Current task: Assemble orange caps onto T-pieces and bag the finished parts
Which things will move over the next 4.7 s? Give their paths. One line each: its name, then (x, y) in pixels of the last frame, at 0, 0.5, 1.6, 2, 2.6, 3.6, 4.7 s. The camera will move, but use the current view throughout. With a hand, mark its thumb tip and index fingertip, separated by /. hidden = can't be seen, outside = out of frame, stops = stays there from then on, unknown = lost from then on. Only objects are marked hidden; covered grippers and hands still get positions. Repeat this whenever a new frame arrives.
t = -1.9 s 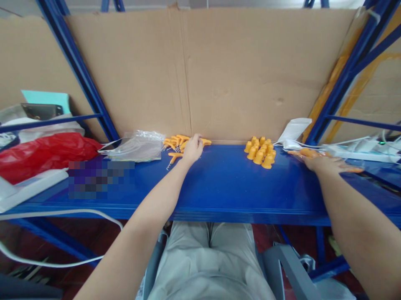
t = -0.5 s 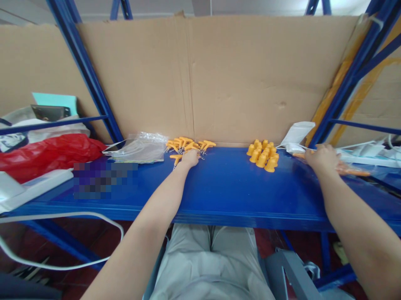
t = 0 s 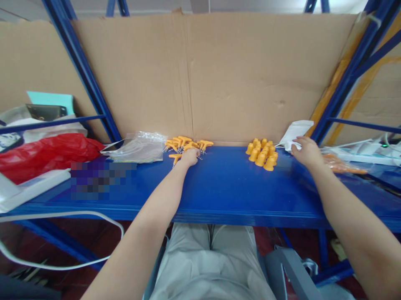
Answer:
orange T-handle corkscrew: hidden hidden (211, 151) (216, 158) stops
left hand: (194, 157)/(199, 157) (192, 150)/(196, 144) (214, 152)/(215, 153) (220, 159)/(220, 159) (217, 158)/(216, 159) (220, 159)/(218, 159) (215, 162)/(216, 161)
right hand: (292, 144)/(290, 140) (288, 142)/(282, 140) (223, 164)/(213, 150) (225, 157)/(223, 159) (229, 158)/(226, 160) (231, 155)/(230, 159) (236, 150)/(233, 153)

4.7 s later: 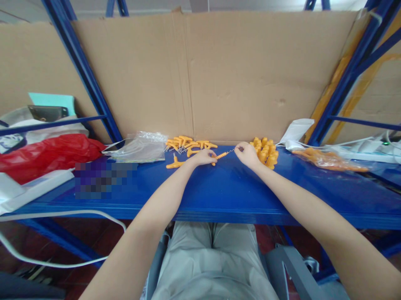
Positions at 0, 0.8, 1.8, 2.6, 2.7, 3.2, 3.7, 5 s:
orange plastic cap: hidden (259, 158) (237, 152) (232, 152) (230, 153) stops
left hand: (216, 161)/(217, 160) (210, 162)/(209, 163) (211, 156)/(211, 150) stops
right hand: (236, 149)/(233, 152) (255, 153)/(256, 152) (239, 155)/(237, 153) (233, 154)/(228, 148) (231, 155)/(225, 148) (230, 154)/(230, 146) (228, 154)/(229, 147) (230, 148)/(232, 152)

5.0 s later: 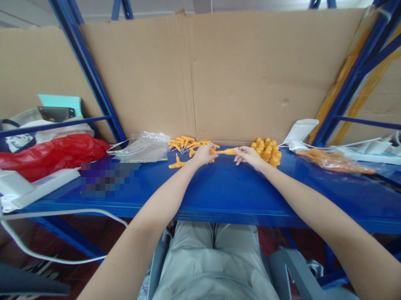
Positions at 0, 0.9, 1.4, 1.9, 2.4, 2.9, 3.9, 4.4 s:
orange T-handle corkscrew: (218, 152) (218, 151) (217, 150) (217, 151) (217, 151) (218, 150) (237, 148) (236, 146)
orange plastic cap: (230, 152) (231, 151) (230, 149) (230, 150) (230, 152) (230, 150) (241, 154) (239, 153)
left hand: (216, 156)/(216, 151) (217, 155)/(217, 149) (216, 154)/(216, 149) (216, 154)/(216, 149) (215, 154)/(216, 150) (215, 153)/(216, 146) (194, 155)/(197, 153) (198, 148)/(200, 146)
right hand: (232, 149)/(234, 152) (233, 144)/(236, 155) (231, 146)/(232, 152) (232, 149)/(232, 151) (232, 149)/(231, 152) (230, 145)/(232, 151) (240, 156)/(241, 151) (238, 156)/(238, 150)

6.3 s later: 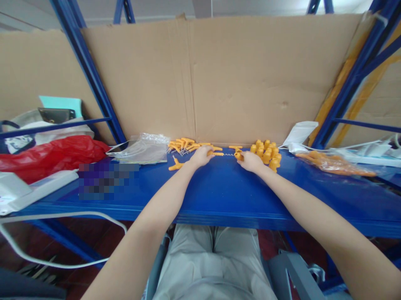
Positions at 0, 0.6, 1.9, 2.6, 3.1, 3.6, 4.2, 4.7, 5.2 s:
orange plastic cap: (241, 157) (236, 154) (231, 153) stops
right hand: (238, 160)/(238, 156) (238, 157)/(236, 153) (234, 147)/(235, 157) (233, 148)/(235, 157) (233, 149)/(235, 157) (233, 149)/(234, 156) (233, 149)/(234, 156) (237, 146)/(233, 152) (232, 160)/(230, 145)

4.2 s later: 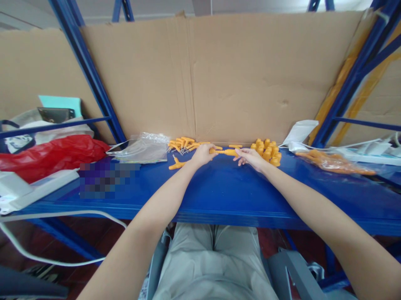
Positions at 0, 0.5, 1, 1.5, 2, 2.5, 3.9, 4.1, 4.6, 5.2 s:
orange T-handle corkscrew: (217, 152) (216, 151) (216, 151) (224, 137) (228, 145) stops
orange plastic cap: (231, 152) (230, 152) (229, 152) (237, 143) (232, 149) stops
orange T-handle corkscrew: hidden hidden hidden hidden (207, 149) (211, 149) (211, 151) (213, 151) (214, 152) (216, 152)
orange plastic cap: hidden hidden hidden hidden hidden hidden (269, 150) (266, 156) (246, 155) (240, 152)
left hand: (216, 153)/(216, 150) (215, 153)/(215, 150) (214, 153)/(215, 150) (208, 149)/(210, 141) (209, 157)/(212, 156) (208, 148)/(212, 150) (209, 155)/(209, 150) (209, 155)/(210, 150) (210, 155)/(211, 150) (211, 155)/(214, 151)
right hand: (233, 149)/(235, 155) (238, 145)/(233, 152) (233, 159)/(230, 144) (238, 147)/(238, 140) (229, 150)/(233, 147) (226, 153)/(227, 148) (257, 157)/(262, 154) (259, 165)/(266, 162) (240, 162)/(244, 161) (242, 155)/(237, 152)

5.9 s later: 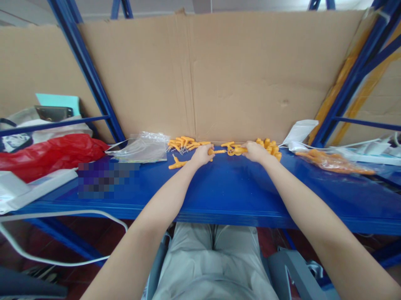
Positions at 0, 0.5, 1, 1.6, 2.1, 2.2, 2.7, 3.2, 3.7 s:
orange plastic cap: (239, 150) (233, 152) (230, 151) stops
right hand: (241, 154)/(236, 150) (235, 154)/(228, 149) (232, 155)/(229, 145) (231, 153)/(231, 147) (231, 147)/(232, 154) (231, 150)/(230, 151) (228, 150)/(230, 153) (229, 150)/(234, 157) (230, 150)/(232, 154)

